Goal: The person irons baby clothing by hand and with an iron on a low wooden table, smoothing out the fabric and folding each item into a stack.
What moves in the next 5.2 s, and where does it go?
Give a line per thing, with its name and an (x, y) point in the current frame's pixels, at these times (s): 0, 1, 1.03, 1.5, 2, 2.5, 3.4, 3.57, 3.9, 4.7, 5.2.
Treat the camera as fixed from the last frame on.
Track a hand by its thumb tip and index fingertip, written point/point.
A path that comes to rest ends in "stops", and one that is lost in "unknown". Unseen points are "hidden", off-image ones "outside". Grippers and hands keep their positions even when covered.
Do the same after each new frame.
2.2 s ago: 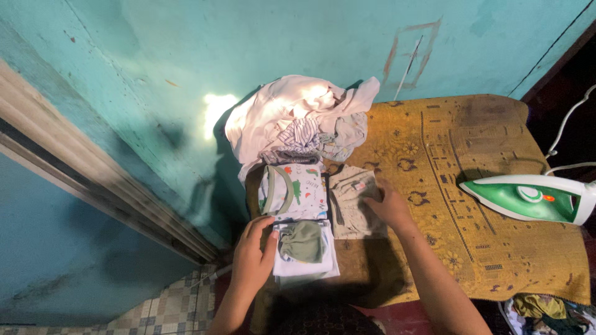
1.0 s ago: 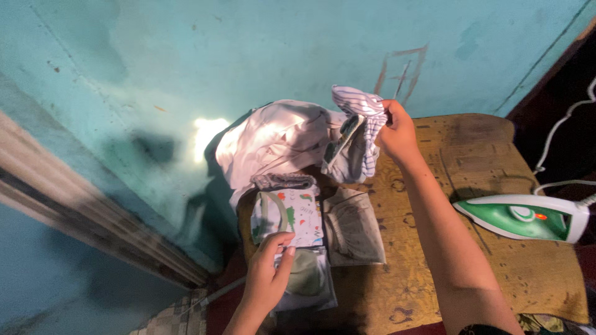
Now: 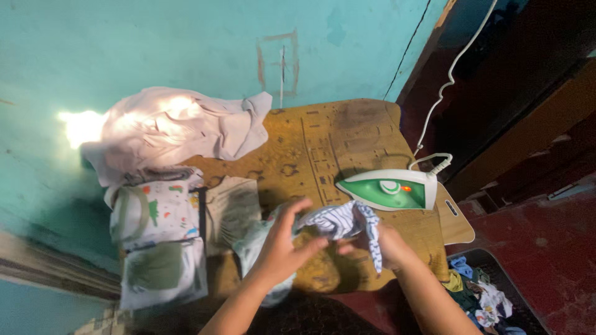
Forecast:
striped knotted baby hat: (343, 221) (371, 232) (376, 234) (397, 229) (399, 231) (373, 233) (367, 243) (369, 247) (369, 247) (369, 228) (362, 232)
green and white iron: (391, 190) (391, 190) (391, 190) (391, 190) (391, 190) (391, 190) (375, 226) (376, 228) (375, 229) (409, 188) (410, 193)
left hand: (319, 236)/(305, 207) (359, 248)/(357, 243) (360, 250)/(354, 240) (345, 250)/(331, 243) (338, 233)/(338, 219) (311, 255)/(314, 245) (293, 244)/(295, 240) (291, 245)/(295, 239) (301, 245)/(298, 240) (308, 247)/(305, 231) (296, 238)/(296, 239)
right hand: (362, 211)/(344, 221) (360, 269)/(357, 238) (363, 264)/(358, 240) (394, 215)/(388, 214) (402, 210)/(396, 203) (397, 248)/(390, 239) (361, 229)/(374, 214) (362, 234)/(374, 217) (357, 234)/(367, 216) (378, 186)/(375, 173) (356, 202)/(350, 200)

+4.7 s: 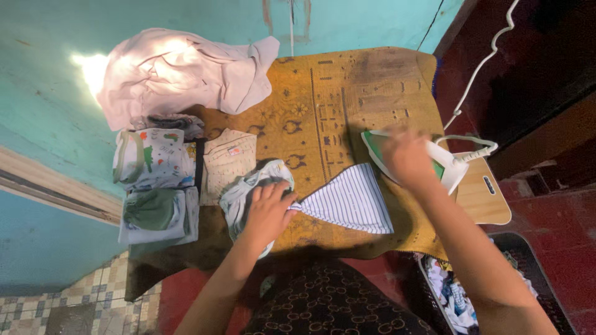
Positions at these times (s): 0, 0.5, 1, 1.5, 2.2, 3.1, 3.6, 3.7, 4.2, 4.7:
striped knotted baby hat: (350, 201) (347, 204) (324, 181) (322, 174) (323, 191) (317, 193) (331, 185) (330, 184) (326, 130) (323, 182)
pale green patterned baby garment: (246, 195) (246, 195) (260, 220) (226, 187) (203, 187) stops
green and white iron: (416, 161) (416, 167) (416, 167) (416, 167) (357, 175) (347, 176) (408, 152) (408, 152) (408, 152) (401, 149)
left hand: (296, 213)/(294, 197) (287, 203)/(286, 204) (268, 188)/(261, 160) (212, 151)/(199, 127) (284, 181)/(287, 171) (272, 184)/(269, 182) (289, 179)/(285, 173) (292, 181)/(285, 176) (274, 152)/(275, 144) (267, 194)/(270, 179)
right hand: (383, 156)/(383, 142) (358, 172)/(352, 169) (327, 176)/(328, 153) (320, 216)/(316, 183) (339, 175)/(362, 167) (326, 167)/(350, 162) (358, 155)/(341, 140) (348, 157)/(334, 142) (369, 138)/(368, 132) (383, 147)/(391, 127)

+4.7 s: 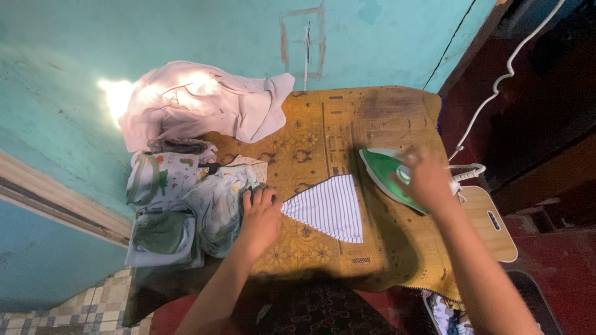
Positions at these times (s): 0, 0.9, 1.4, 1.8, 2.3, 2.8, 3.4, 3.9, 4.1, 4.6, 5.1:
striped knotted baby hat: (331, 208) (316, 224) (315, 226) (310, 223) (309, 225) (324, 208) (340, 217) (342, 206) (333, 209) stops
green and white iron: (407, 179) (333, 208) (333, 209) (331, 206) (335, 207) (392, 193) (405, 193) (404, 191) (403, 192) (344, 213) (405, 194)
left hand: (276, 217)/(279, 203) (265, 212)/(264, 203) (263, 212)/(263, 202) (262, 212)/(263, 203) (263, 213)/(263, 204) (265, 209)/(263, 201) (337, 195)/(333, 191) (337, 220)/(335, 197) (334, 221)/(319, 189) (288, 232)/(288, 225) (311, 238)/(323, 225)
right hand: (389, 176)/(397, 158) (313, 208)/(321, 190) (309, 205)/(322, 193) (310, 202)/(324, 189) (313, 199)/(328, 189) (374, 175)/(390, 176) (397, 190)/(404, 165) (400, 184)/(402, 162) (395, 180)/(401, 159) (330, 210)/(331, 187) (392, 183)/(411, 176)

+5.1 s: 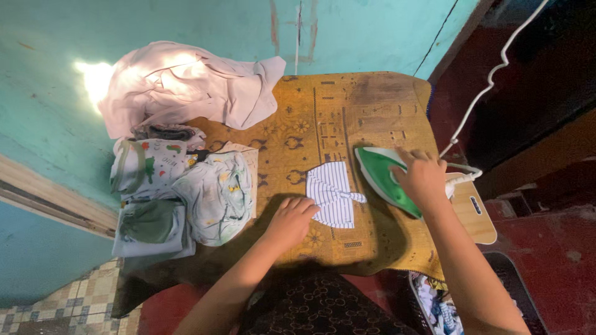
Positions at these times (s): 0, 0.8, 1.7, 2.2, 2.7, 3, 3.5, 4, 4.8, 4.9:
striped knotted baby hat: (331, 195) (325, 192) (323, 191) (325, 192) (323, 193) (322, 193) (305, 210) (211, 234) (158, 205) (159, 209)
green and white iron: (399, 179) (407, 175) (407, 175) (391, 173) (335, 191) (372, 173) (394, 162) stops
left hand: (304, 221)/(316, 209) (303, 215)/(304, 212) (301, 192)/(298, 187) (283, 189)/(281, 184) (269, 185)/(270, 182) (304, 192)/(293, 186) (300, 201)/(305, 184) (197, 237)/(200, 219) (150, 203)/(147, 192) (151, 208)/(147, 196)
right hand: (386, 167)/(405, 161) (353, 220)/(344, 211) (332, 196)/(345, 188) (382, 160)/(401, 151) (316, 185)/(344, 177) (358, 164)/(389, 165) (312, 212)/(304, 192) (243, 225)/(242, 220) (189, 204)/(194, 193) (192, 207)/(195, 195)

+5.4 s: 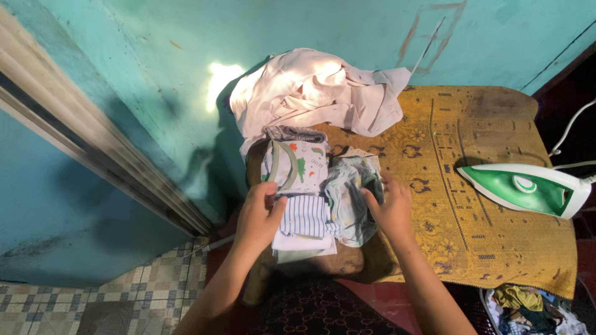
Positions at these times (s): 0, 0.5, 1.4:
pale green patterned baby garment: (352, 197) (358, 201) (409, 249)
left hand: (284, 200)/(274, 185) (338, 201)/(330, 188) (414, 227)/(412, 216)
right hand: (362, 190)/(381, 173) (354, 188)/(364, 186) (425, 219)/(413, 221)

